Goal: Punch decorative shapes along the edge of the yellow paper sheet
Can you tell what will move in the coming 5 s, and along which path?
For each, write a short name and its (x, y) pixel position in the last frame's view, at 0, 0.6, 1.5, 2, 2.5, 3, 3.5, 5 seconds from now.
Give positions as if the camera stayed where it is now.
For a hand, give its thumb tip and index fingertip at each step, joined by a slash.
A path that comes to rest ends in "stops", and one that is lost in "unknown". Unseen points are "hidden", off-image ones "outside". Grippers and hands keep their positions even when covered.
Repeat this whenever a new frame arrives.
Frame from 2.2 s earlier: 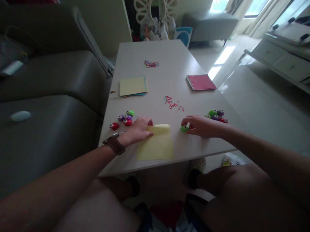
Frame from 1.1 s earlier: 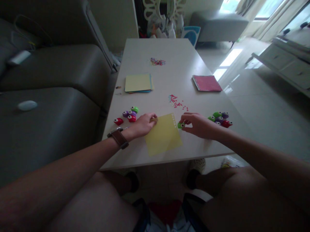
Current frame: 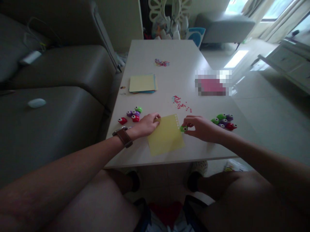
green craft punch: (184, 128) (183, 130) (181, 134) (179, 134) (180, 135) (179, 134) (182, 132) (194, 130)
left hand: (159, 123)/(161, 122) (159, 123)/(161, 122) (170, 139)/(167, 132) (171, 139)/(167, 132) (182, 130)/(169, 131) (181, 131)/(170, 129) (179, 129)/(169, 129) (165, 171)/(174, 157)
right hand: (186, 131)/(184, 129) (185, 133)/(184, 130) (180, 134)/(182, 134) (179, 134)/(180, 134) (178, 134)/(180, 134) (178, 133)/(182, 132) (181, 131)/(185, 129) (192, 123)/(192, 122)

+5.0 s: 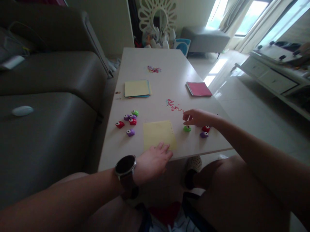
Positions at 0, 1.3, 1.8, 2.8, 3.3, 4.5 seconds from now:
yellow paper sheet: (159, 137) (166, 134) (166, 134) (166, 134) (164, 135) (162, 133)
green craft punch: (187, 129) (172, 124) (144, 125) (132, 130) hidden hidden
purple craft punch: (200, 123) (200, 123) (200, 123) (200, 123) (193, 125) (186, 125)
left hand: (164, 168)/(171, 155) (173, 127)/(173, 122) (146, 129)/(148, 124) (136, 133)/(138, 129) (158, 129)/(157, 121) (156, 124)/(155, 124)
right hand: (185, 123)/(185, 122) (175, 126)/(175, 117) (177, 116)/(178, 113) (199, 121)/(197, 117) (195, 126)/(191, 123) (187, 128)/(185, 126)

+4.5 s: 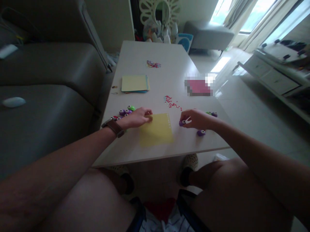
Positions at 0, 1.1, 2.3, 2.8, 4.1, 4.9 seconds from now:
yellow paper sheet: (156, 130) (156, 130) (154, 135) stops
purple craft punch: (183, 122) (176, 123) (173, 131) (172, 133) (170, 132) (180, 121)
left hand: (152, 120)/(152, 120) (152, 122)/(153, 118) (159, 129)/(159, 120) (164, 139)/(161, 132) (173, 131)/(163, 132) (163, 139)/(161, 132)
right hand: (184, 125)/(182, 124) (177, 127)/(176, 124) (173, 135)/(172, 131) (170, 133)/(171, 133) (171, 133)/(170, 131) (181, 124)/(179, 122)

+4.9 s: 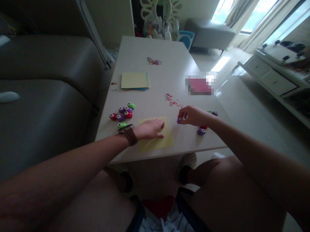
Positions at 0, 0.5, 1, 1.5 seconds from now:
purple craft punch: (181, 120) (183, 123) (184, 124) (172, 120)
left hand: (163, 137)/(161, 130) (163, 137)/(162, 131) (163, 137)/(162, 131) (170, 127)/(172, 118)
right hand: (181, 123)/(179, 121) (183, 127)/(178, 125) (183, 126)/(180, 120) (172, 123)/(173, 117)

